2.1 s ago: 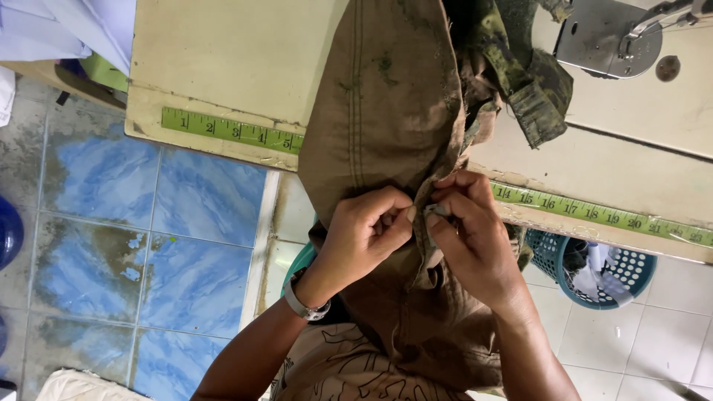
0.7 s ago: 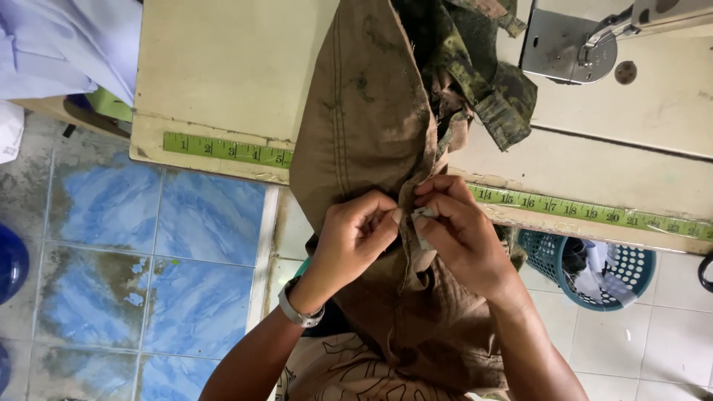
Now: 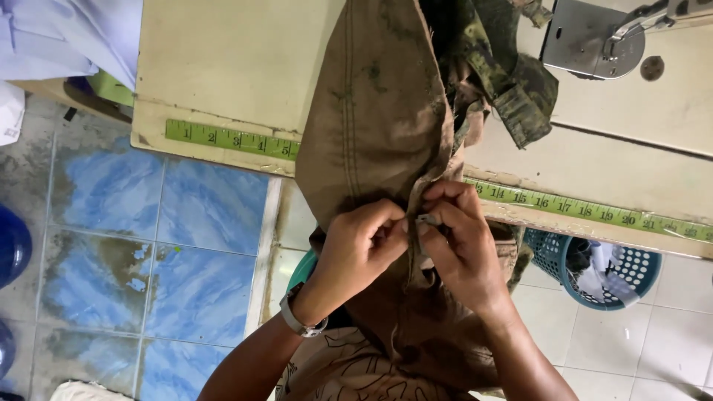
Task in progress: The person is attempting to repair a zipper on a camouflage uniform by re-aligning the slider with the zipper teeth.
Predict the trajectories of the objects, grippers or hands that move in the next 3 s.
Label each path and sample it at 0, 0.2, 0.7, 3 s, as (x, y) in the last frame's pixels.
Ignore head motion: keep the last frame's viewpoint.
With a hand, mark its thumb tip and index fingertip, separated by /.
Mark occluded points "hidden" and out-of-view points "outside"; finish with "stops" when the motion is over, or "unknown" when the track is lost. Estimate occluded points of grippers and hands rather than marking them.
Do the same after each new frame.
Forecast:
inside-out camouflage trousers: (407, 167) (404, 168) (405, 172) (510, 319)
razor blade: (428, 219) (425, 218) (424, 223) outside
left hand: (409, 223)/(404, 235) (405, 223)/(404, 235) (405, 226)/(403, 237) (469, 348)/(485, 339)
right hand: (421, 225)/(428, 234) (421, 224)/(428, 234) (421, 228)/(425, 239) (644, 397)/(620, 389)

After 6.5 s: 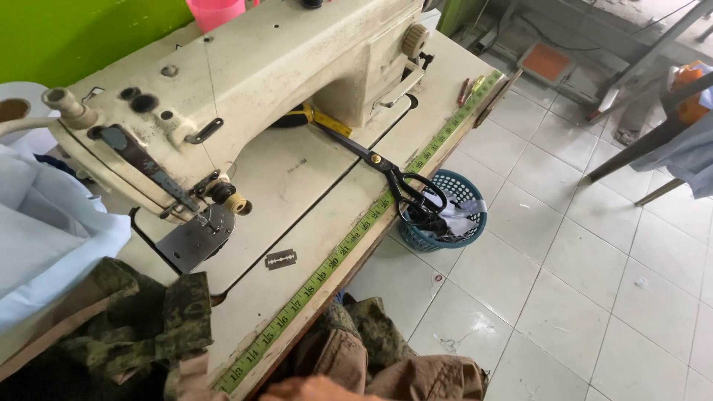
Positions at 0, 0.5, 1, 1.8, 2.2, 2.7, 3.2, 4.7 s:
right hand: outside outside (295, 372)/(285, 375) outside outside outside outside outside

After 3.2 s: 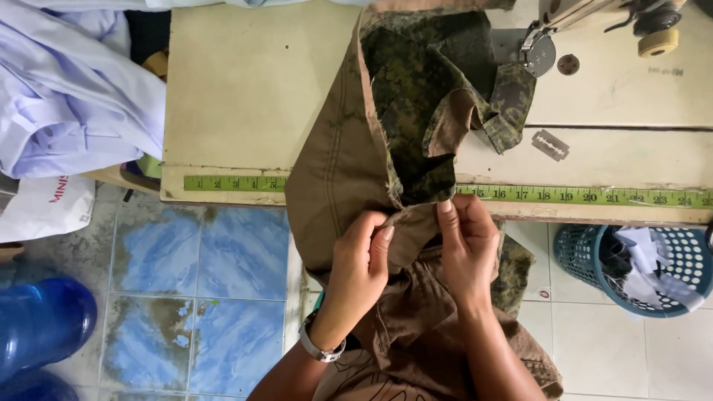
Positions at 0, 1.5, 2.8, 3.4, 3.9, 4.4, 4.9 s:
inside-out camouflage trousers: (412, 223) (418, 205) (419, 216) (427, 216) (416, 211) (388, 184) (387, 184)
razor blade: (550, 145) (550, 145) (550, 145) (547, 157) (483, 199) (408, 210) (404, 209)
left hand: (390, 230)/(388, 238) (400, 204)/(411, 213) (400, 208)/(401, 210) (407, 213)/(408, 222) (398, 212)/(397, 221) (377, 209)/(380, 213) (377, 207)/(380, 212)
right hand: (445, 203)/(442, 216) (446, 194)/(436, 178) (438, 202)/(451, 190) (551, 172)/(566, 154) (471, 202)/(459, 203) (402, 208)/(404, 215) (397, 210)/(402, 215)

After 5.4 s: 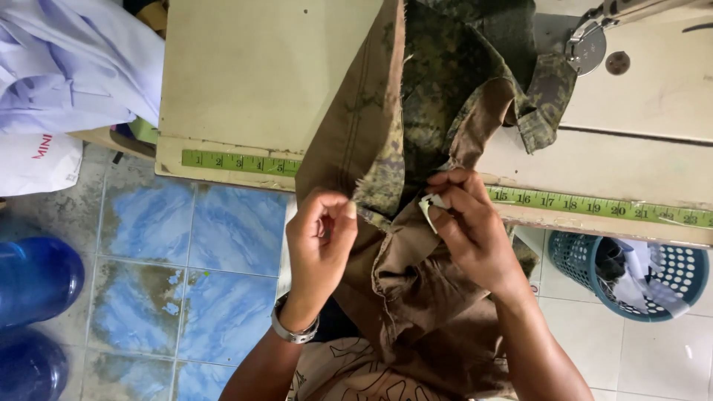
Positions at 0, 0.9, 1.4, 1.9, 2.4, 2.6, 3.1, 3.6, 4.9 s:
inside-out camouflage trousers: (407, 217) (416, 234) (424, 228) (416, 197) (413, 209) (407, 215) (398, 204) (388, 207) (394, 202)
razor blade: (432, 207) (484, 255) hidden hidden hidden hidden (413, 205) (397, 200) (420, 209)
left hand: (352, 208)/(354, 210) (366, 252)/(391, 254) (388, 206)/(410, 219) (397, 168)/(401, 171) (403, 198)/(387, 191) (403, 200)/(390, 194) (378, 191)/(382, 186) (378, 194)/(375, 187) (377, 194)/(365, 207)
right hand: (431, 210)/(438, 218) (478, 261)/(474, 278) (429, 303)/(435, 304) (430, 261)/(434, 262) (455, 270)/(460, 276) (452, 248)/(438, 236) (414, 201)/(421, 216) (406, 195)/(412, 217) (427, 207)/(428, 225)

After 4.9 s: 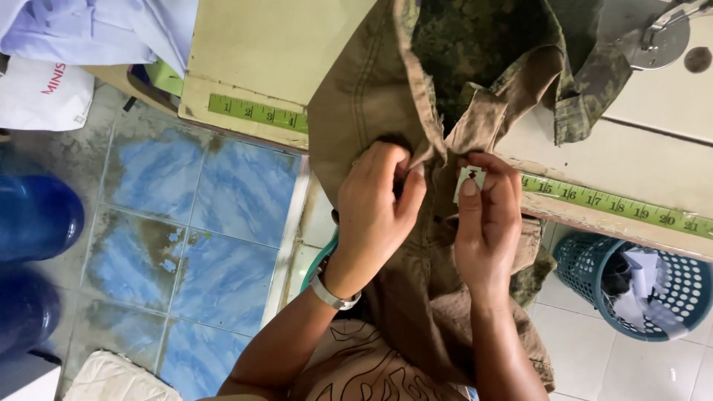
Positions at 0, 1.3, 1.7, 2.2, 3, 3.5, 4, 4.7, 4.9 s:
inside-out camouflage trousers: (437, 173) (422, 172) (425, 169) (424, 164) (425, 167) (426, 166) (430, 171) (427, 166) (425, 168)
razor blade: (470, 180) (445, 183) (439, 184) (434, 179) (435, 182) (436, 177) (450, 182) (436, 181) (433, 184)
left hand: (419, 162)/(404, 174) (415, 169)/(407, 178) (411, 172)/(404, 181) (410, 168)/(404, 179) (411, 169)/(404, 182) (412, 170)/(403, 183) (422, 183)/(410, 182) (413, 177)/(407, 187) (411, 178)/(407, 184)
right hand: (473, 182)/(468, 202) (442, 183)/(448, 197) (440, 183)/(441, 192) (434, 181)/(436, 186) (435, 184)/(439, 190) (435, 180)/(438, 188) (449, 182)/(452, 194) (433, 183)/(438, 192) (433, 190)/(438, 194)

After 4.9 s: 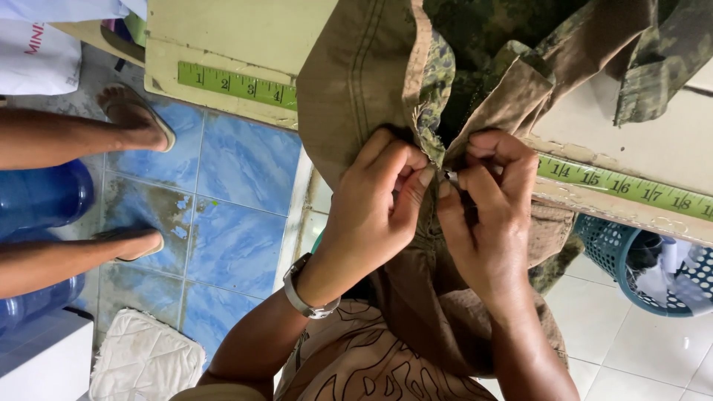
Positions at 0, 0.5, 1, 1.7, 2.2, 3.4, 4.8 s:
inside-out camouflage trousers: (442, 156) (446, 158) (453, 167) (441, 158) stops
razor blade: (451, 176) (451, 180) (494, 196) (447, 183) (446, 186) (444, 186) (442, 198)
left hand: (424, 169)/(419, 177) (426, 168)/(419, 179) (431, 188)/(427, 187) (422, 186)/(417, 191) (420, 184)/(417, 188) (417, 185)/(412, 192) (418, 185)/(412, 192)
right hand: (451, 184)/(457, 188) (452, 190)/(459, 198) (485, 196)/(485, 192) (448, 189)/(450, 198) (446, 192)/(451, 202) (444, 190)/(449, 201) (441, 206)/(456, 220)

